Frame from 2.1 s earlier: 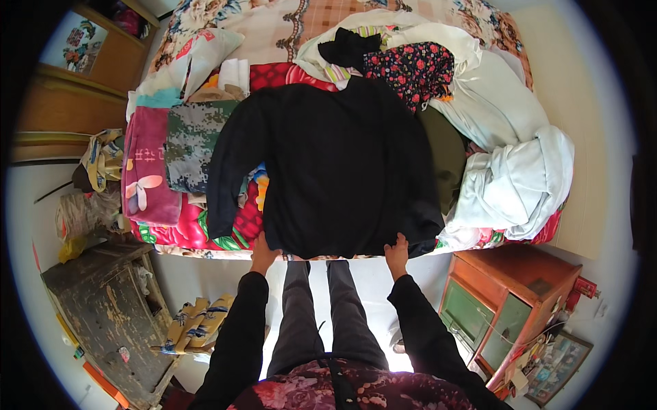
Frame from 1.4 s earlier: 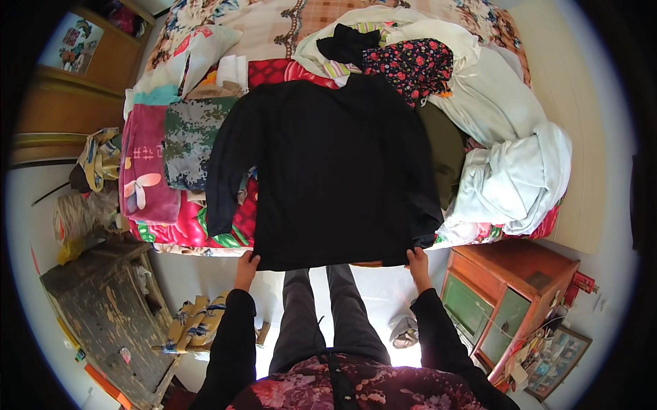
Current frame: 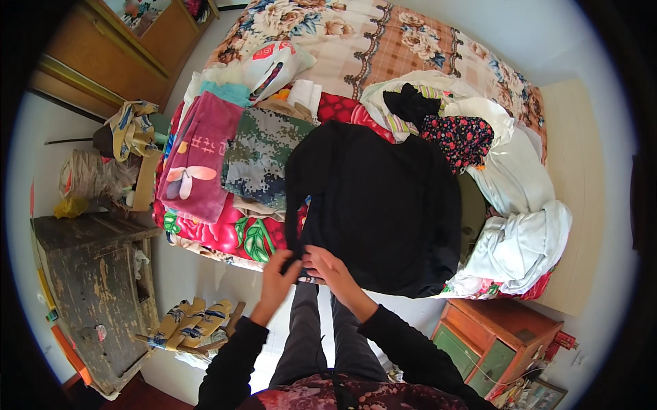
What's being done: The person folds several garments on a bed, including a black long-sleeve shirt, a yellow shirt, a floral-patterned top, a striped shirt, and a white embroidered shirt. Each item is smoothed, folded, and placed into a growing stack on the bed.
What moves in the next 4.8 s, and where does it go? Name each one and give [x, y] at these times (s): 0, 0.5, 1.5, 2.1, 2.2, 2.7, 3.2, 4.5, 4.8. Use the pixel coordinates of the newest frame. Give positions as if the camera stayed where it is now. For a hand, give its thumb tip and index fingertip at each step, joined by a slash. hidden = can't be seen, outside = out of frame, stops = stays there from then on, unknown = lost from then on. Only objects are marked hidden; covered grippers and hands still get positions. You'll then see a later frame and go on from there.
black and mustard-yellow long-sleeve shirt: [378, 210] [368, 206] [415, 216] [397, 212] [402, 213] [392, 212] [388, 213] [394, 216] [395, 213]
left hand: [298, 265]/[292, 258] [299, 269]/[284, 256] [373, 281]/[373, 272] [354, 203]/[350, 199] [359, 194]/[355, 191] [345, 187]/[344, 185] [349, 183]/[346, 182] [333, 239]/[326, 231] [381, 259]/[380, 254]
right hand: [311, 258]/[307, 256] [364, 200]/[361, 195] [489, 181]/[487, 176] [366, 290]/[365, 288] [372, 298]/[370, 294] [362, 300]/[365, 292] [365, 284]/[370, 282] [446, 272]/[452, 270] [442, 269]/[449, 265]

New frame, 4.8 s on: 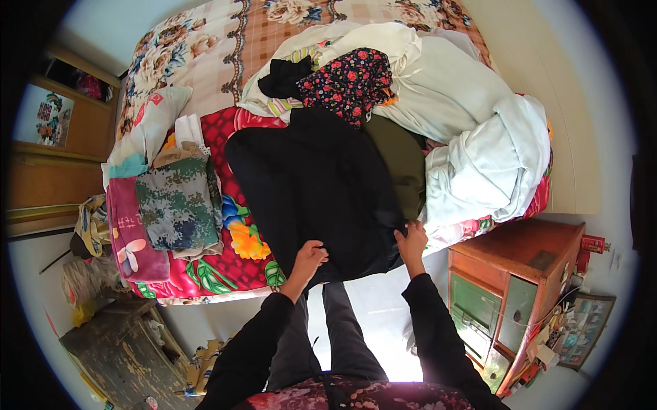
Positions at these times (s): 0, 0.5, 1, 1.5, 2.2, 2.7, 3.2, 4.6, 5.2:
black and mustard-yellow long-sleeve shirt: [318, 197] [312, 199] [304, 199] [280, 210] [279, 205] [290, 205] [291, 207] [288, 214] [285, 218]
left hand: [323, 249]/[323, 244] [344, 246]/[339, 239] [303, 219]/[301, 207] [210, 266]/[210, 258] [308, 297]/[308, 280] [327, 322]/[326, 311] [305, 280]/[299, 273] [296, 292]/[297, 285] [295, 296]/[302, 287]
right hand: [402, 231]/[409, 223] [351, 259]/[347, 251] [364, 251]/[372, 239] [305, 283]/[301, 261] [304, 234]/[314, 226] [326, 265]/[335, 261] [331, 278]/[336, 270] [328, 274]/[325, 271] [320, 293]/[318, 286]

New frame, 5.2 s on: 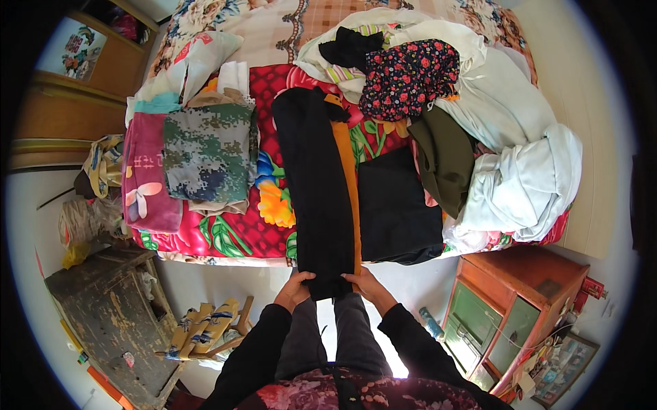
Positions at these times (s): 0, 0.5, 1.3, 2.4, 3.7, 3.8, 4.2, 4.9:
black and mustard-yellow long-sleeve shirt: [320, 190] [320, 209] [313, 186] [316, 186] [310, 247] [312, 253] [304, 265] [189, 132]
left hand: [314, 274]/[322, 266] [325, 302]/[326, 288] [284, 207]/[303, 208] [300, 215]/[302, 202] [297, 295]/[299, 278] [294, 293]/[299, 280] [283, 288]/[293, 278] [152, 195]/[162, 172]
right hand: [342, 275]/[340, 267] [346, 300]/[344, 300] [345, 197]/[330, 205] [338, 211]/[335, 202] [333, 290]/[326, 276] [332, 291]/[326, 277] [324, 289]/[319, 275] [197, 184]/[202, 168]

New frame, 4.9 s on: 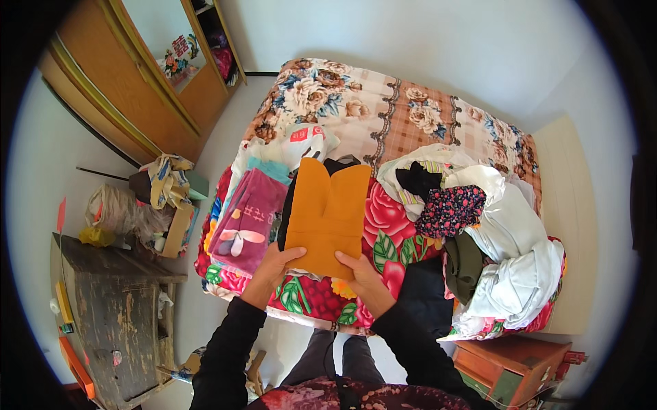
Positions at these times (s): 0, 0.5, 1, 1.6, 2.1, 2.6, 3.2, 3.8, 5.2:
black and mustard-yellow long-sleeve shirt: [326, 215] [305, 231] stops
navy floral-patterned pants: [452, 210] [452, 210] [452, 210] [452, 210] [452, 210] [452, 210] [440, 212] [486, 235] [607, 279]
left hand: [303, 249]/[305, 235] [283, 251]/[274, 242] [314, 223]/[310, 220] [319, 235]/[311, 214] [306, 251]/[303, 237] [275, 334]/[276, 339] [309, 343]/[306, 343] [400, 288]/[387, 253] unknown
right hand: [337, 253]/[334, 243] [329, 277]/[328, 276] [391, 342]/[389, 343] [401, 341]/[399, 340] [420, 340]/[418, 341] [448, 254]/[447, 253] [451, 208]/[451, 205] [524, 188]/[507, 180] [398, 307]/[395, 272]

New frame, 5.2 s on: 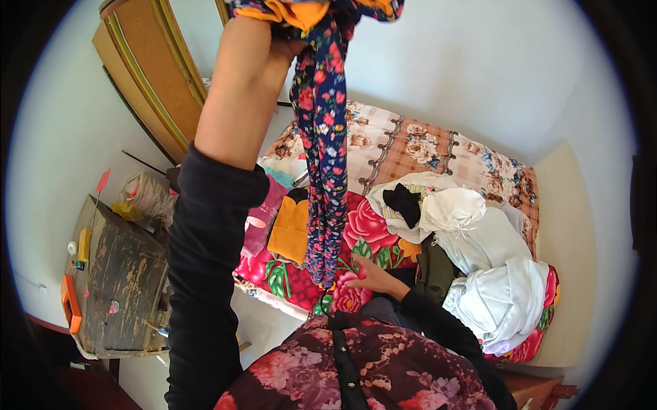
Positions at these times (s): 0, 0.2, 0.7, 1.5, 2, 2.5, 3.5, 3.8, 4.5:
navy floral-patterned pants: [323, 133] [325, 139] [266, 120] [384, 194] [377, 203] [380, 203] [376, 202] [373, 204] [375, 193]
right hand: [350, 280]/[354, 254] [347, 285]/[361, 249] [361, 263]/[365, 254] [384, 248]/[383, 247] [381, 238]/[378, 237] [377, 253]/[380, 240] [399, 261]/[400, 251] [397, 267]/[397, 258] [407, 246]/[404, 234]

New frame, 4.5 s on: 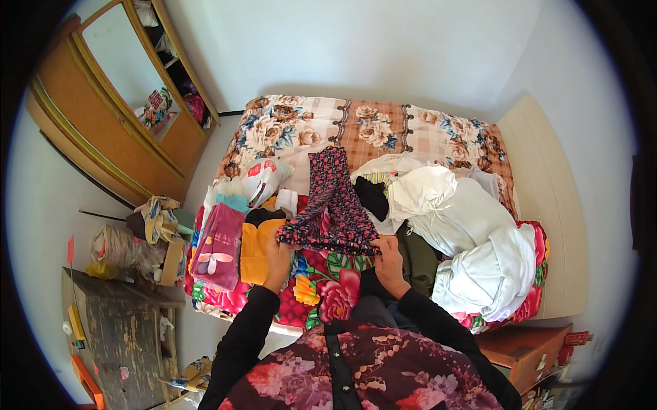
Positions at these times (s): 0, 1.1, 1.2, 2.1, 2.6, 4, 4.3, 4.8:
navy floral-patterned pants: [332, 207] [332, 204] [332, 204] [288, 145] [224, 193] [290, 169] [279, 155] [271, 164]
left hand: [288, 237]/[290, 229] [327, 248]/[325, 246] [329, 248]/[327, 245] [278, 121]/[237, 66] [161, 33]/outside [209, 224]/[217, 220] [262, 250]/[289, 241] [200, 215]/[245, 178]
right hand: [379, 255]/[373, 245] [344, 262]/[339, 243] [344, 260]/[338, 241] [300, 58]/[312, 43] outside outside outside unknown

